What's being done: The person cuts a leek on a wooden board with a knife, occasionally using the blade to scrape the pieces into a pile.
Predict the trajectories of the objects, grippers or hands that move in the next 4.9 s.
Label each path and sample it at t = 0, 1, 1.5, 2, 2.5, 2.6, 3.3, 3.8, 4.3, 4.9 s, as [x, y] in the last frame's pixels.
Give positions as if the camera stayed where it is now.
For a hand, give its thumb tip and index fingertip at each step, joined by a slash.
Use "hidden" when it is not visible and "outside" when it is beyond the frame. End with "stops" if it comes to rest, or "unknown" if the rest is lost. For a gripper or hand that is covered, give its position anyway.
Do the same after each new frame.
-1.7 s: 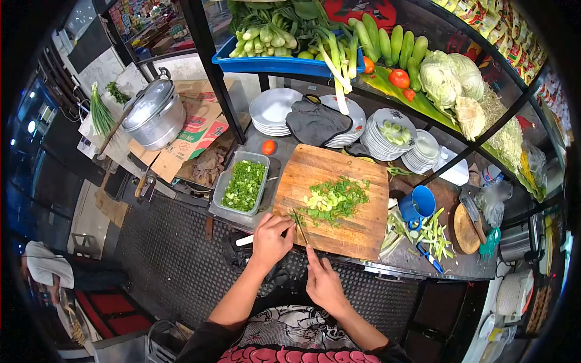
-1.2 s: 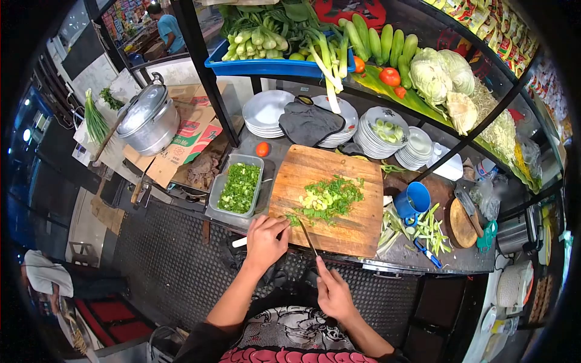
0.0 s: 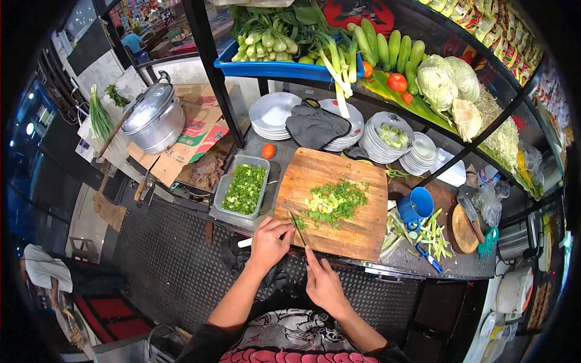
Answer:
kitchen knife: [300, 233] [301, 232] [295, 223] [307, 247] [303, 240] [305, 237] [306, 234] [303, 232] [314, 246] [300, 229]
left hand: [291, 230]/[291, 227] [288, 232]/[289, 226] [287, 232]/[289, 227] [287, 224]/[288, 219] [279, 225]/[279, 220] [278, 226]/[279, 220] [292, 226]/[293, 221] stops
right hand: [309, 272]/[308, 245] [309, 271]/[309, 245] [304, 264]/[304, 234] [317, 287]/[316, 262] [316, 279]/[314, 255] [317, 276]/[315, 252] [312, 274]/[314, 248] [308, 271]/[310, 244] [319, 287]/[321, 262] [306, 268]/[308, 240]

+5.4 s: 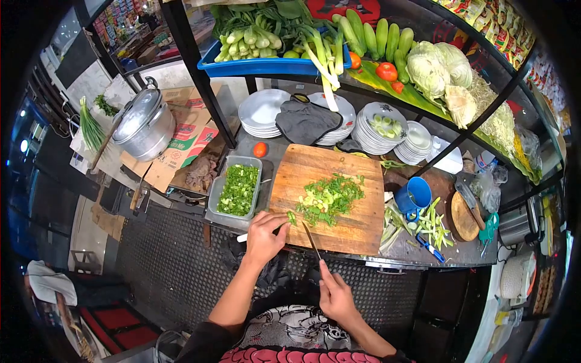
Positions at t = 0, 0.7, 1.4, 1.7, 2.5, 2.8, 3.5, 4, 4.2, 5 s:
kitchen knife: [312, 242] [301, 234] [296, 227] [295, 223] [297, 230] [298, 231] [308, 242] [298, 230] [294, 222] [299, 231]
right hand: [321, 284]/[322, 260] [309, 277]/[309, 250] [306, 270]/[305, 242] [304, 264]/[302, 236] [308, 272]/[306, 244] [307, 271]/[306, 244] [320, 283]/[319, 257] [308, 272]/[306, 244] [304, 263]/[303, 234] [309, 271]/[307, 244]

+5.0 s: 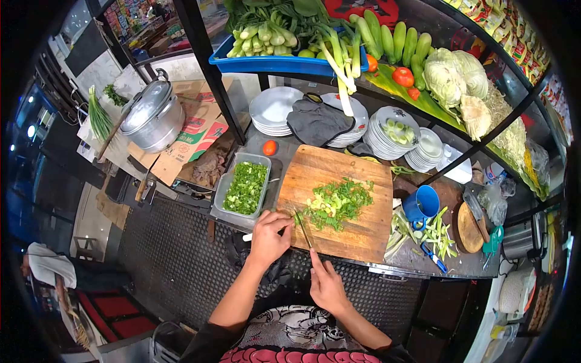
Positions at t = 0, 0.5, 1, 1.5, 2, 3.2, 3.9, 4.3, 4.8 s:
kitchen knife: [305, 234] [301, 225] [314, 244] [304, 232] [306, 233] [313, 238] [305, 230] [316, 249] [310, 237]
right hand: [312, 275]/[312, 248] [308, 267]/[307, 237] [324, 286]/[325, 261] [311, 273]/[310, 244] [316, 274]/[316, 247] [320, 278]/[322, 252] [311, 271]/[312, 240] [325, 291]/[325, 264] [317, 279]/[318, 251]

